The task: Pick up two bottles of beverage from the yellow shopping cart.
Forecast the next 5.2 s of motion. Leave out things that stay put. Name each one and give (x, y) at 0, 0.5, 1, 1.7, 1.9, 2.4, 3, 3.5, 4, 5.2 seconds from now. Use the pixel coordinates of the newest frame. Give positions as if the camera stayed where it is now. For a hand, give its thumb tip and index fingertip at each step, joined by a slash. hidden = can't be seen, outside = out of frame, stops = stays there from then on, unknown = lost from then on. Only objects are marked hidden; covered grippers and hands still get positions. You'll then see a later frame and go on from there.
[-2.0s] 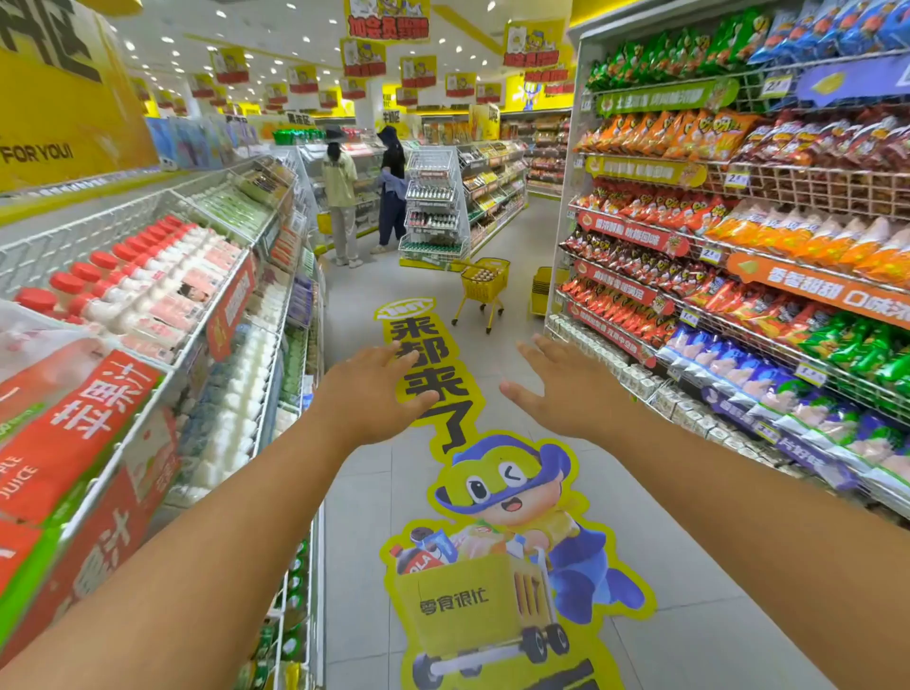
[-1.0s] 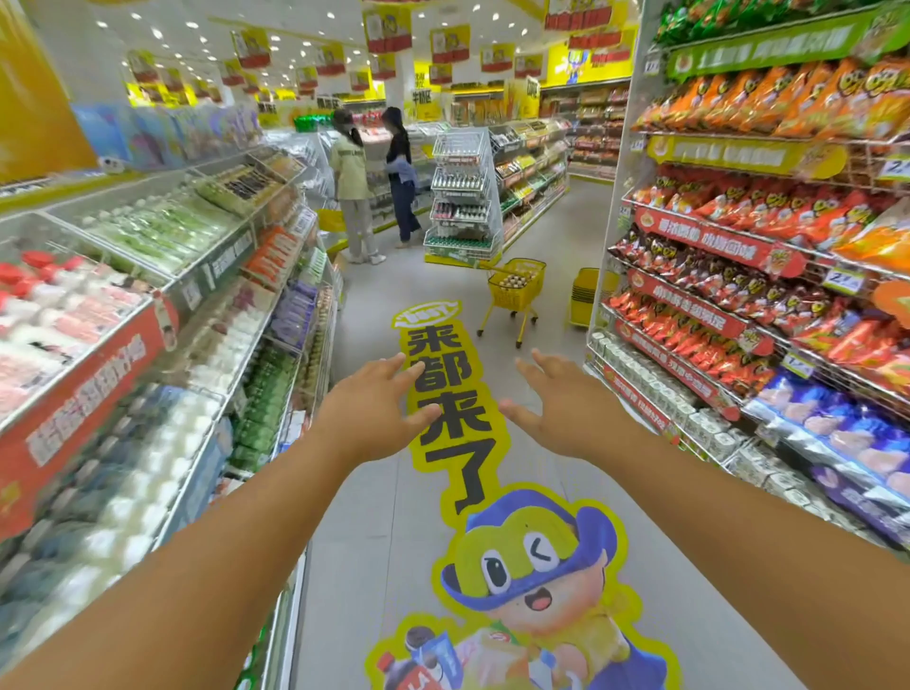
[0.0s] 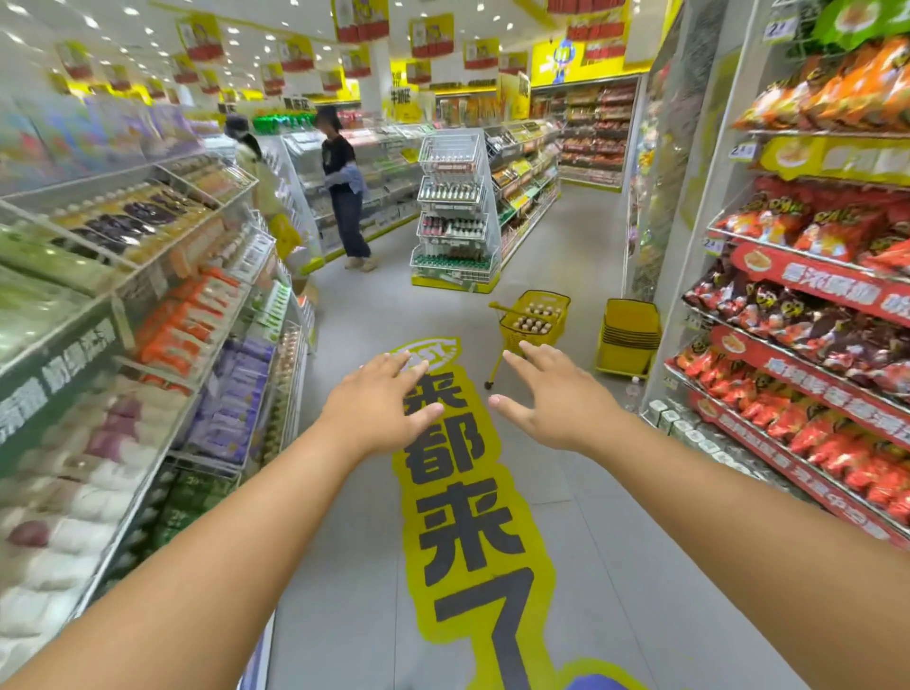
left hand: (442, 401)/(425, 355) (435, 281)/(425, 260) (421, 225)/(417, 213) (428, 200)/(424, 191) (426, 196)/(423, 188) (425, 182)/(427, 175) (463, 181)/(467, 174) (509, 182)/(518, 177) (546, 186)/(559, 182) (554, 290)/(566, 290)
right hand: (492, 394)/(507, 345) (467, 280)/(477, 257) (441, 230)/(451, 216) (445, 201)/(452, 191) (443, 199)/(451, 190) (439, 187)/(449, 180) (477, 183)/(489, 178) (518, 188)/(531, 183) (548, 191)/(562, 189) (550, 296)/(560, 302)

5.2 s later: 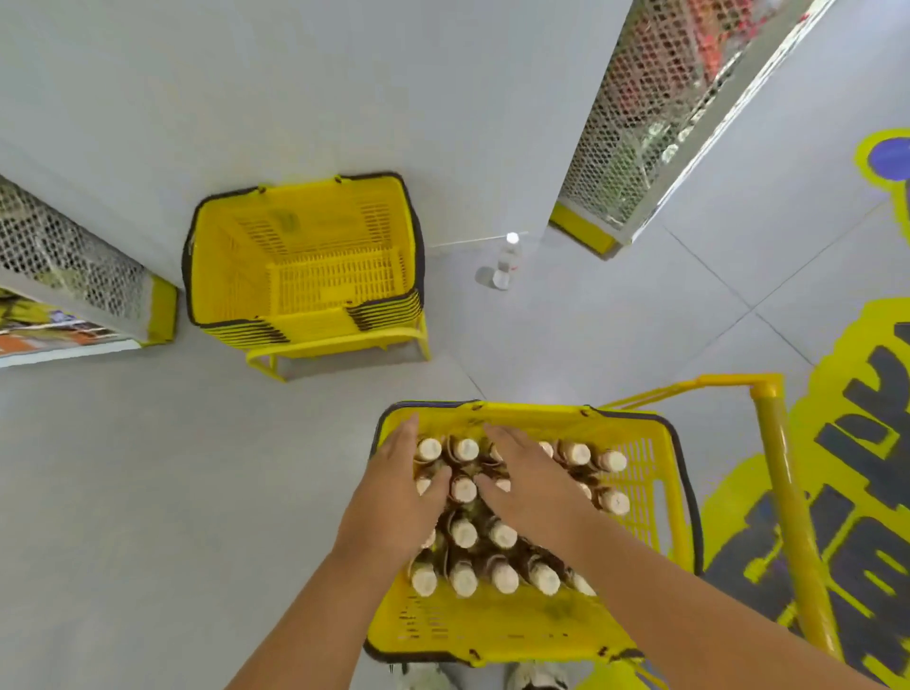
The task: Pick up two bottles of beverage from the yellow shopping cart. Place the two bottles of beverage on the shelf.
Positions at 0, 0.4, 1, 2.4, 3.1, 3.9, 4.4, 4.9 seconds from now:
left hand: (449, 462)/(412, 406) (444, 459)/(428, 433) (439, 443)/(437, 438) unknown
right hand: (474, 471)/(485, 418) (461, 461)/(467, 426) (457, 444)/(465, 433) unknown

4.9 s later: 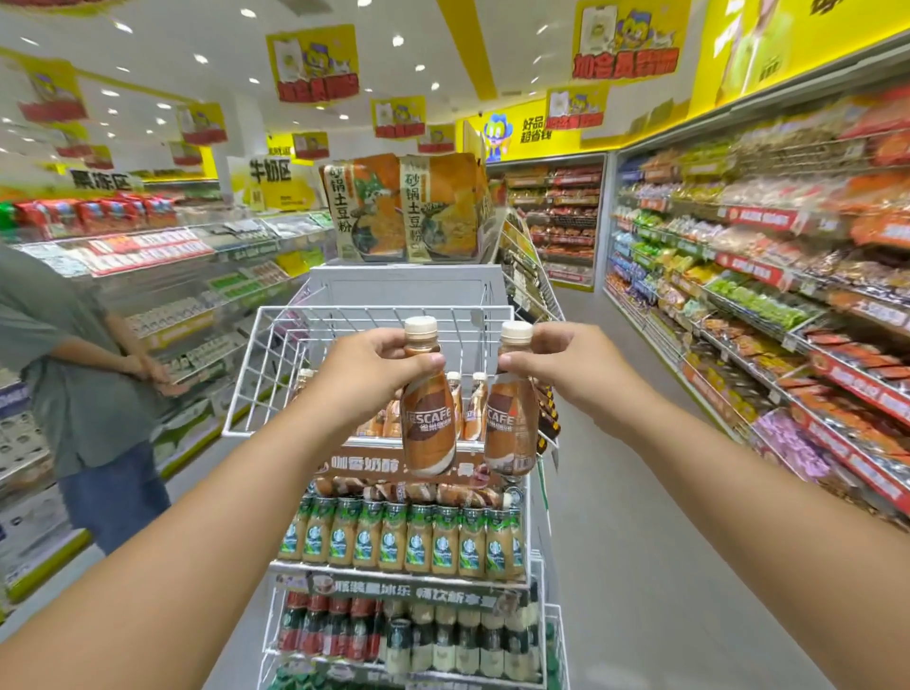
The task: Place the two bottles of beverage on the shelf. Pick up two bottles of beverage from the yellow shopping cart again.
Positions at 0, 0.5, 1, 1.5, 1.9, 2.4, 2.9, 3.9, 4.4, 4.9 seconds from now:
Nescafe coffee bottle: (427, 400) (407, 379) (418, 393) (436, 415) (437, 414) (432, 404) (432, 404) hidden hidden hidden
Nescafe coffee bottle: (512, 401) (453, 374) (458, 399) (465, 412) (464, 413) (457, 404) (457, 404) hidden hidden hidden
left hand: (442, 358)/(432, 342) (419, 346)/(417, 340) (431, 366)/(422, 360) (444, 380)/(431, 379) (447, 380)/(430, 367) (434, 376)/(426, 346) (427, 407)/(412, 373) outside unknown
right hand: (499, 359)/(502, 349) (446, 344)/(451, 340) (451, 370)/(454, 372) (446, 379)/(467, 382) (452, 374)/(477, 372) (443, 376)/(458, 347) (446, 414)/(467, 379) outside unknown

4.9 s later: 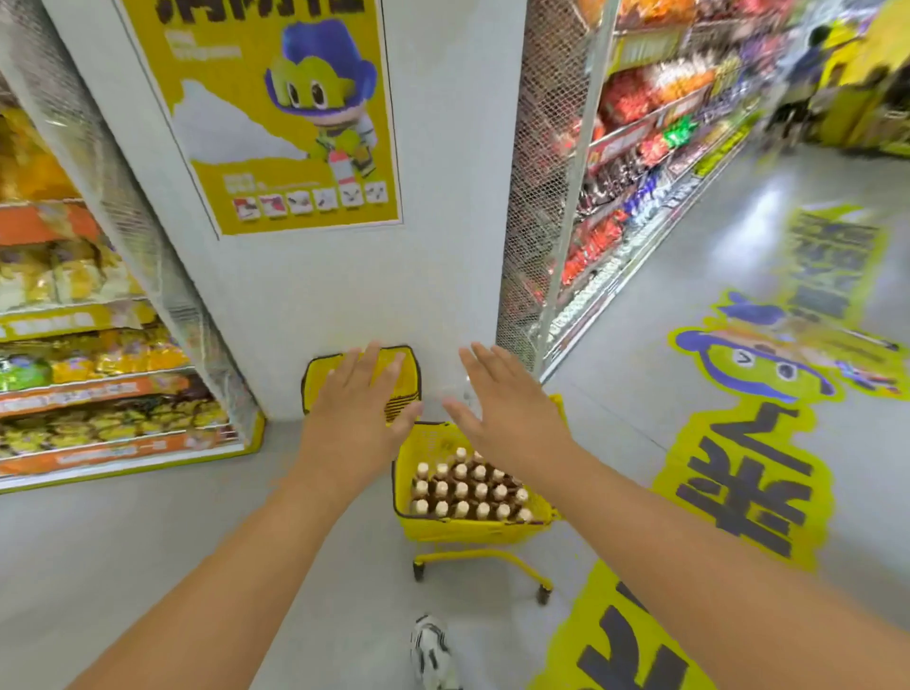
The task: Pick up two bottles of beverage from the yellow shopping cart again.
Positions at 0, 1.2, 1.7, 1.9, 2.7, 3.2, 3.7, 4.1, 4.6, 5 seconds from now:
Nescafe coffee bottle: hidden (461, 431) (459, 461) (460, 461) (460, 354) (443, 202) (414, 138) (308, 160) outside hidden
Nescafe coffee bottle: hidden (475, 432) (476, 460) (476, 462) (486, 354) (509, 216) (500, 144) (396, 152) outside hidden
left hand: (418, 403)/(395, 361) (463, 433)/(456, 421) (465, 463)/(462, 454) (464, 464)/(464, 456) (466, 356)/(463, 346) (450, 194)/(445, 187) (415, 112)/(410, 106) (301, 130)/(287, 121) outside unknown
right hand: (448, 397)/(468, 347) (473, 437)/(480, 424) (474, 462)/(481, 450) (475, 462)/(479, 457) (485, 355)/(488, 348) (505, 209)/(508, 203) (489, 121)/(488, 112) (373, 128)/(365, 116) outside unknown

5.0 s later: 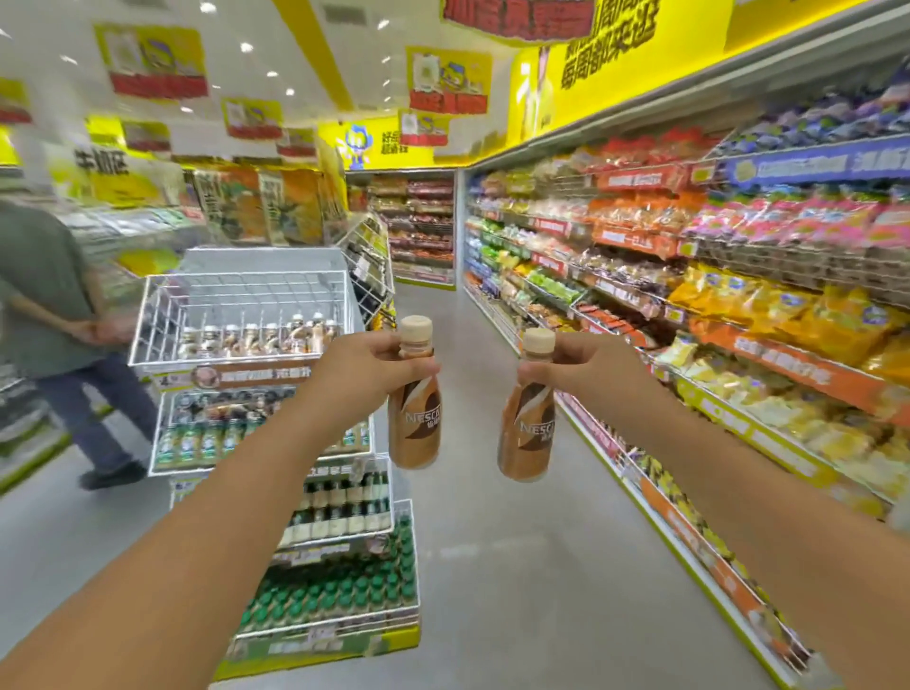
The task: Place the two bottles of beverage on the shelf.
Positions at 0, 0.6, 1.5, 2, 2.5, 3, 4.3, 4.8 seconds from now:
Nescafe coffee bottle: (415, 396) (286, 347) (229, 306) (235, 324) (247, 344) (253, 349) (234, 335) (234, 335)
Nescafe coffee bottle: (529, 407) (360, 344) (275, 308) (265, 323) (273, 342) (271, 344) (257, 334) (257, 334)
left hand: (438, 366)/(434, 351) (300, 321)/(296, 316) (235, 287)/(230, 279) (243, 307)/(239, 302) (254, 322)/(246, 323) (260, 325)/(249, 321) (274, 349)/(274, 323) (321, 376)/(330, 341)
right hand: (521, 369)/(522, 359) (352, 320)/(352, 316) (265, 291)/(273, 290) (256, 308)/(263, 307) (261, 321)/(283, 319) (265, 326)/(282, 328) (290, 348)/(319, 328) (346, 379)/(383, 351)

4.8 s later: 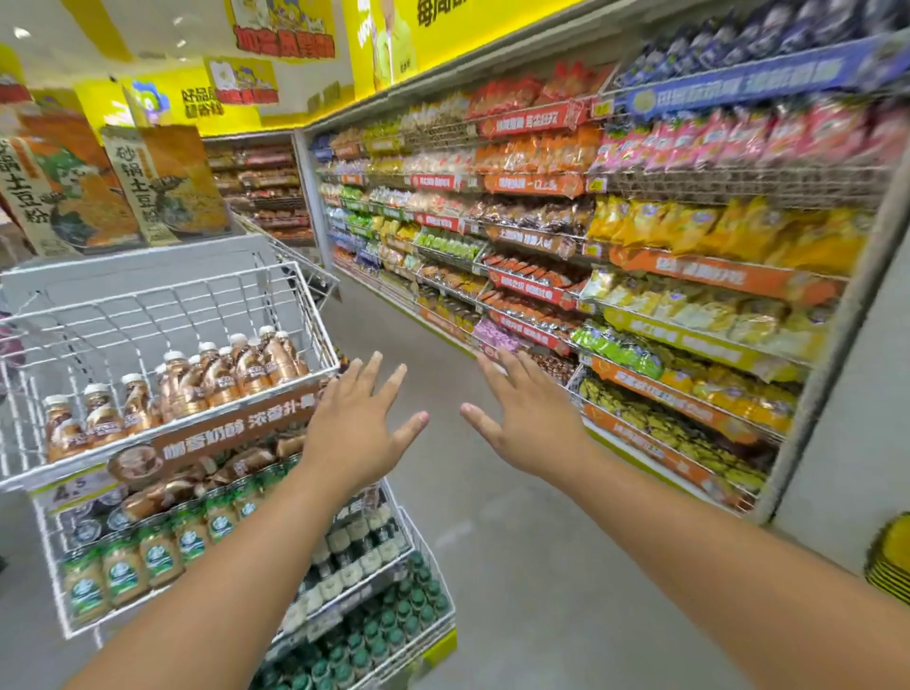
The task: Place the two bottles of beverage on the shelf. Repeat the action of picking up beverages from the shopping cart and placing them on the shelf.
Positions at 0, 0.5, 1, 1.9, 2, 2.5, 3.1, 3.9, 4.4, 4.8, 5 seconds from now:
left hand: (424, 408)/(401, 357) (674, 502)/(635, 413) outside outside outside outside outside outside outside outside outside
right hand: (466, 402)/(485, 351) (754, 516)/(794, 454) outside outside outside outside outside outside outside outside outside

